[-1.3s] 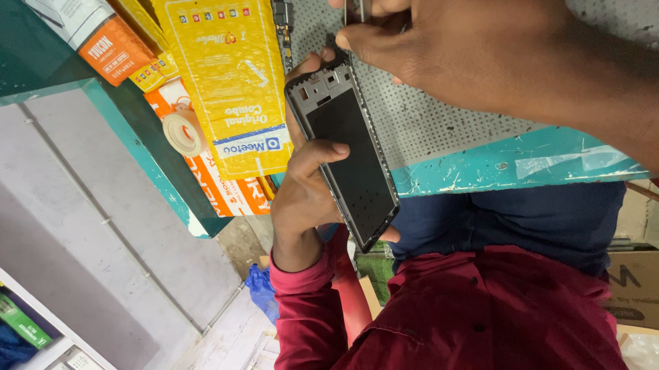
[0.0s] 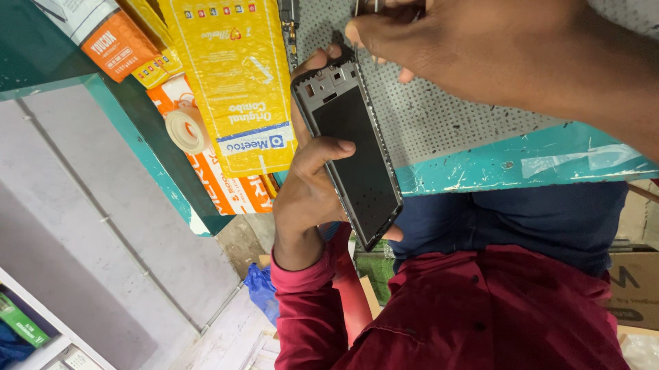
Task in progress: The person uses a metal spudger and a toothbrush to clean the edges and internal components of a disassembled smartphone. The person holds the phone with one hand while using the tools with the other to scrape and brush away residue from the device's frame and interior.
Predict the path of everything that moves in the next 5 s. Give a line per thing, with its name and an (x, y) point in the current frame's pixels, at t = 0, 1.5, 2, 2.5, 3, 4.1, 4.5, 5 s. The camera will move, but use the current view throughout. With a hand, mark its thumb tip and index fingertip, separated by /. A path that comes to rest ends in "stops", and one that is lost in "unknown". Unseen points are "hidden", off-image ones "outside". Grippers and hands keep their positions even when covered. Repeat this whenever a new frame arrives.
right hand: (365, 46)/(390, 44) (356, 36)/(380, 38) (361, 38)/(385, 37) (373, 54)/(381, 40) (364, 50)/(383, 40) (363, 40)/(386, 46) (364, 35)/(388, 50) (361, 45)/(379, 46)

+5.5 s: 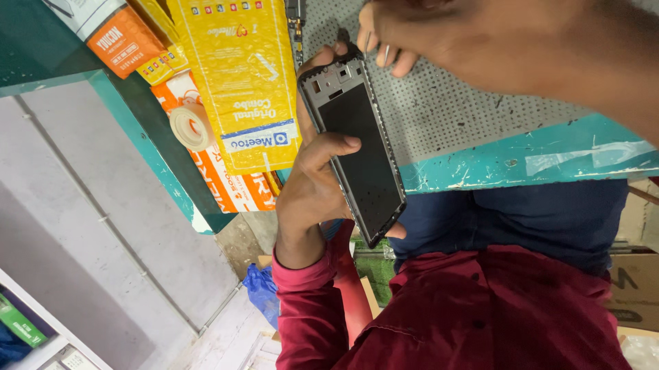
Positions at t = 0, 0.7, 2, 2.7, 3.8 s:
metal tweezers: (377, 43) (388, 8) (377, 18) (385, 22) (384, 17)
right hand: (373, 19)/(376, 38) (381, 35)/(390, 42) (389, 29)/(376, 30) (397, 14)/(387, 25) (380, 26)/(375, 31)

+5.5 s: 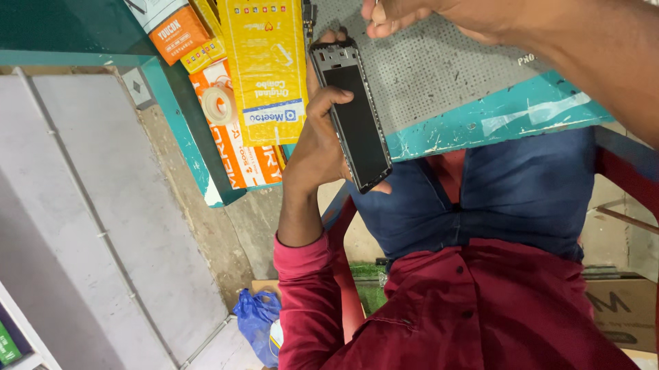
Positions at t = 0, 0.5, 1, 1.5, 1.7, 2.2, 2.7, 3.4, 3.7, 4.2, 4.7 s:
black smartphone frame: (351, 116) (353, 115) (346, 110) (344, 95) (344, 96) (344, 85) (344, 82) (344, 91) stops
metal tweezers: hidden (373, 14) (369, 1) outside outside stops
left hand: (392, 188)/(342, 94) (392, 190)/(343, 95) (394, 183)/(337, 90) (392, 170)/(344, 82) (387, 171)/(346, 85) (400, 161)/(347, 62) (402, 157)/(348, 56) (394, 165)/(343, 73) stops

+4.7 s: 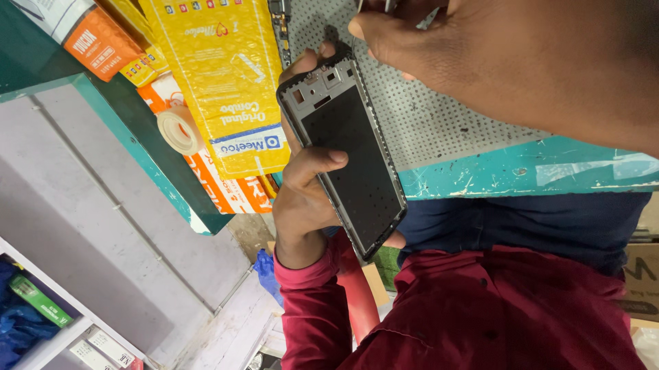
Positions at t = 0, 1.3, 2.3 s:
right hand: (378, 46)/(383, 37) (371, 60)/(374, 44) (365, 47)/(383, 38)

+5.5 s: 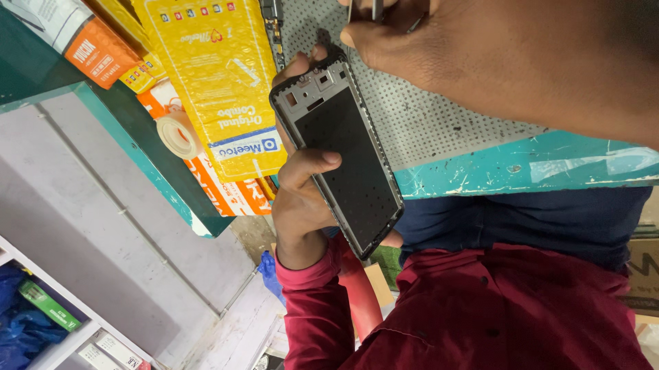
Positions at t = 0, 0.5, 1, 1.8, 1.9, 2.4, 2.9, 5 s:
black smartphone frame: hidden hidden (339, 158) hidden hidden hidden (336, 159) (339, 182)
right hand: (358, 46)/(390, 36) (356, 47)/(373, 37) (359, 54)/(375, 45) (364, 49)/(385, 42) (358, 40)/(385, 32) (357, 49)/(378, 36) (377, 59)/(370, 55) unknown

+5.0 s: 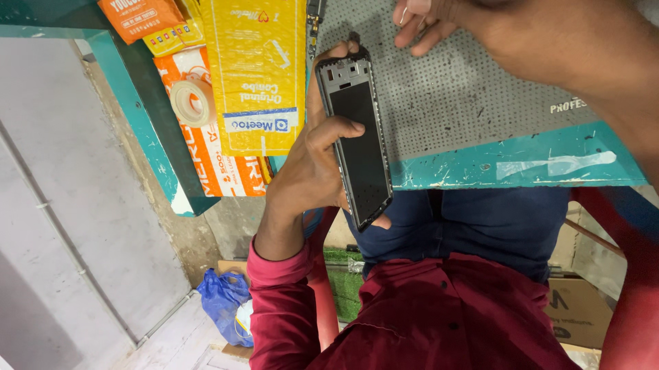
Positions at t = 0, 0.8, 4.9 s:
black smartphone frame: (354, 142) (354, 142) (350, 127)
metal tweezers: hidden (420, 7) (509, 22)

